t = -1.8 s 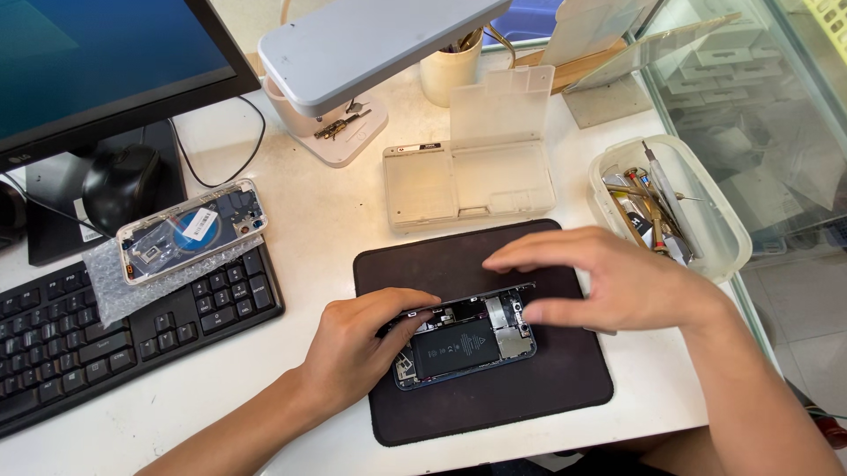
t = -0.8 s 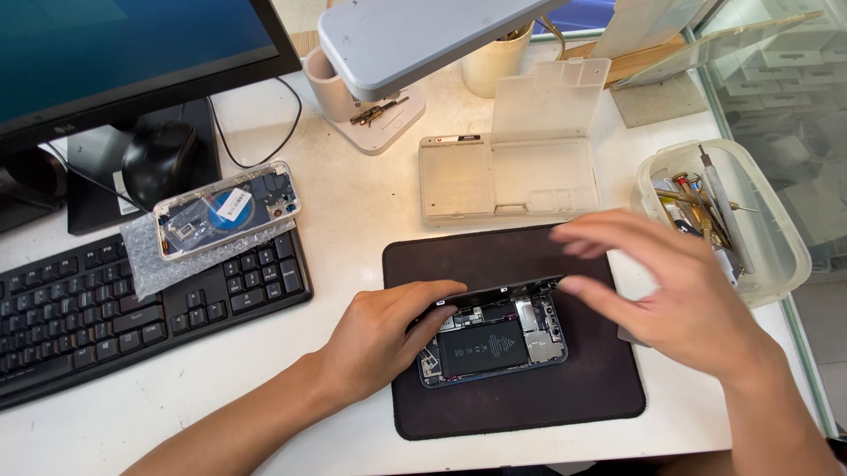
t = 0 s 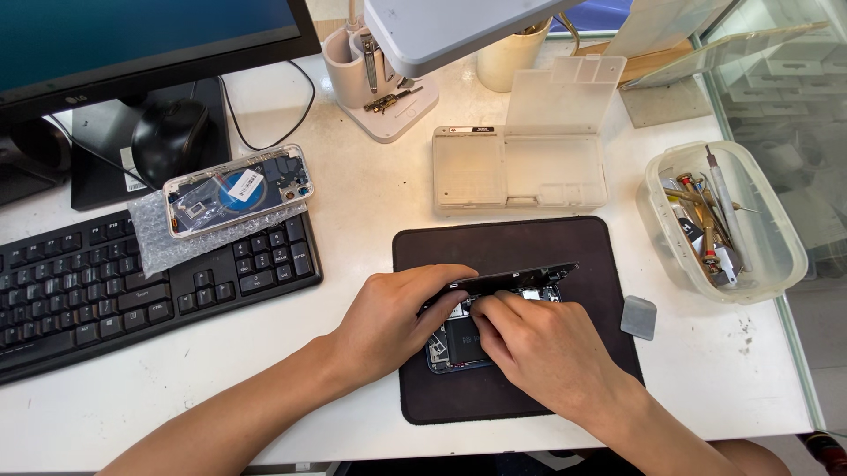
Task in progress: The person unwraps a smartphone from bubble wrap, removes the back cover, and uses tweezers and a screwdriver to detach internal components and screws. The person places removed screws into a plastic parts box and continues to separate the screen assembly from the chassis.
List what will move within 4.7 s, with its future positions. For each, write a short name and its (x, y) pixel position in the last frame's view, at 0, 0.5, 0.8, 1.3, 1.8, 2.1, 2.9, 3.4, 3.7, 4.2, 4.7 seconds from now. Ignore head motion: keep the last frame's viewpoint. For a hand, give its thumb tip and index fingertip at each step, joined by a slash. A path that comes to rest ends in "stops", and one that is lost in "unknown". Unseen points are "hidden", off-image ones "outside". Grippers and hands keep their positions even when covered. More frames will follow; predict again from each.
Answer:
opened smartphone with screen attached: (487, 315) (483, 314) (484, 314) (499, 321) (502, 318) (489, 323) (503, 321) stops
curved metal tweezers: hidden hidden hidden hidden (746, 189) outside (588, 384) (496, 369) (492, 359) stops
right hand: (482, 328)/(488, 317) (480, 331)/(483, 315) (492, 335)/(494, 326) (734, 226)/(742, 209) (733, 190)/(752, 185) outside (576, 387)/(587, 371) (481, 358)/(489, 348) stops

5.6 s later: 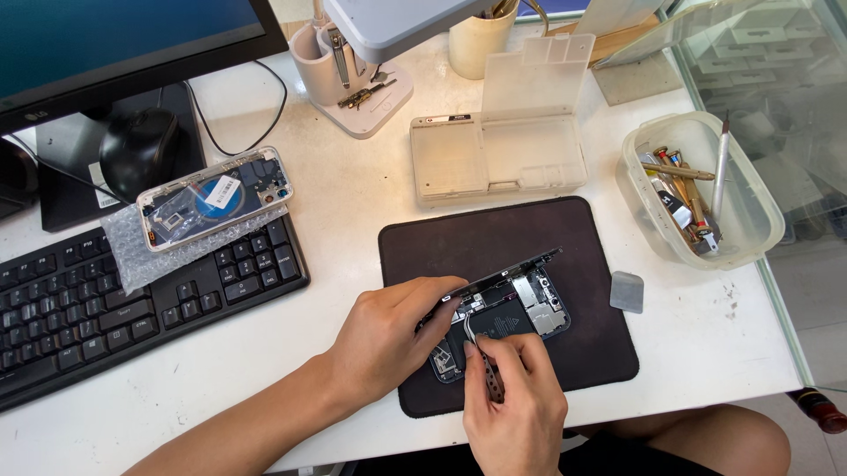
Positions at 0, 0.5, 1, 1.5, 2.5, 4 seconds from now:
curved metal tweezers: (486, 364) (485, 364) (483, 363) (482, 361) (541, 315) (521, 322)
right hand: (472, 353)/(478, 343) (472, 352)/(479, 342) (471, 351)/(479, 343) (470, 352)/(479, 344) (537, 321)/(526, 306) (520, 337)/(516, 309)

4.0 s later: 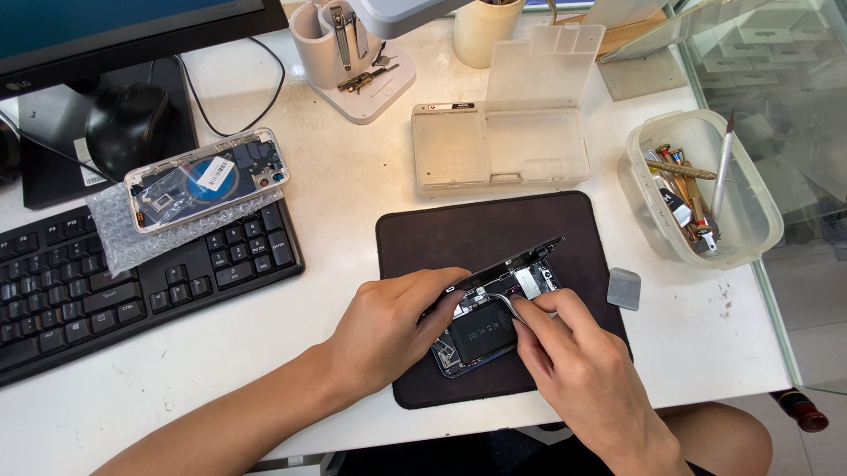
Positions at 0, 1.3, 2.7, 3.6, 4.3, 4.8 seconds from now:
curved metal tweezers: (521, 319) (529, 325) (533, 324) (632, 318) (641, 300) (643, 304)
right hand: (519, 334)/(517, 306) (519, 330)/(513, 306) (520, 326)/(516, 303) (614, 308)/(620, 282) (625, 291)/(629, 268) (436, 354)/(442, 339)

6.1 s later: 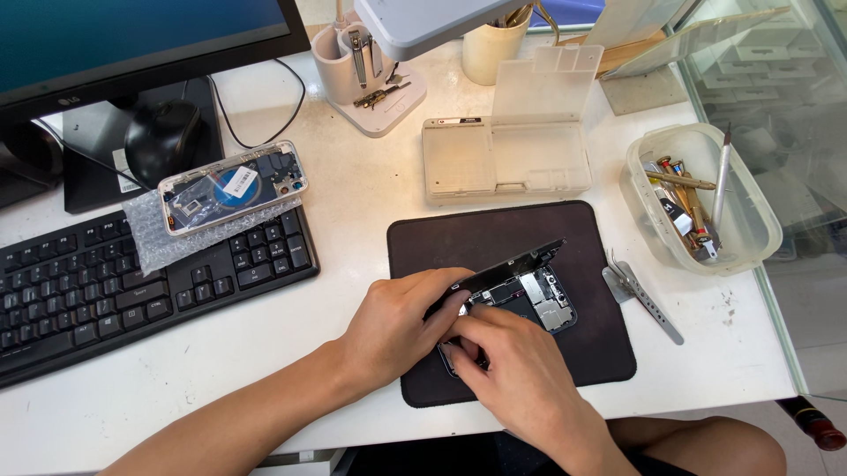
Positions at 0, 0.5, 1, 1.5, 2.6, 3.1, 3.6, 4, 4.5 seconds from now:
right hand: (449, 351)/(455, 343) (449, 347)/(454, 345) (447, 346)/(460, 346) (452, 356)/(458, 337) (497, 341)/(502, 335) (447, 352)/(447, 339) (450, 352)/(458, 350) (449, 351)/(449, 333) (446, 347)/(456, 337)

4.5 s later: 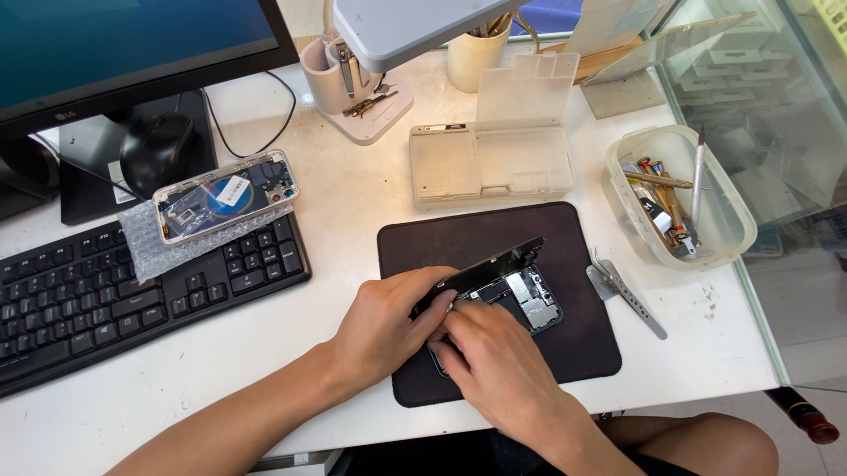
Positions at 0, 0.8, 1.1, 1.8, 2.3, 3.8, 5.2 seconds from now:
gold precision screwdriver: (658, 180) (658, 180) (654, 174) (647, 165) (666, 155) (503, 332) (579, 148)
right hand: (436, 346)/(446, 336) (531, 138)/(532, 136) (588, 140)/(580, 125) (671, 172)/(668, 166) (658, 165)/(649, 148) (492, 342)/(510, 306) (571, 154)/(565, 133)

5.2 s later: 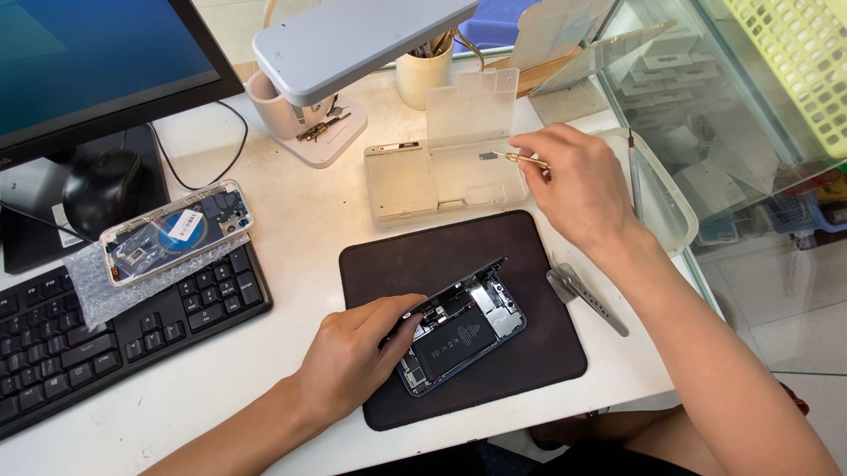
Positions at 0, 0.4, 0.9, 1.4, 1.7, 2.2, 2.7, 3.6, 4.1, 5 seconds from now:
opened smartphone with screen attached: (455, 332) (454, 330) (452, 331) (453, 329) (455, 326) (455, 328) (454, 341) (450, 344) (445, 343) (431, 342)
gold precision screwdriver: (528, 161) (532, 163) (538, 166) (545, 168) (590, 261) (551, 290) (567, 298) (571, 301) (540, 299) (540, 299)
right hand: (523, 166)/(515, 147) (520, 166)/(495, 149) (542, 162)/(506, 145) (543, 179)/(527, 157) (575, 265)/(575, 241) (553, 300)/(552, 277) (572, 317)/(583, 284) (570, 304)/(574, 278) (538, 313)/(545, 302) (425, 340)/(430, 332)

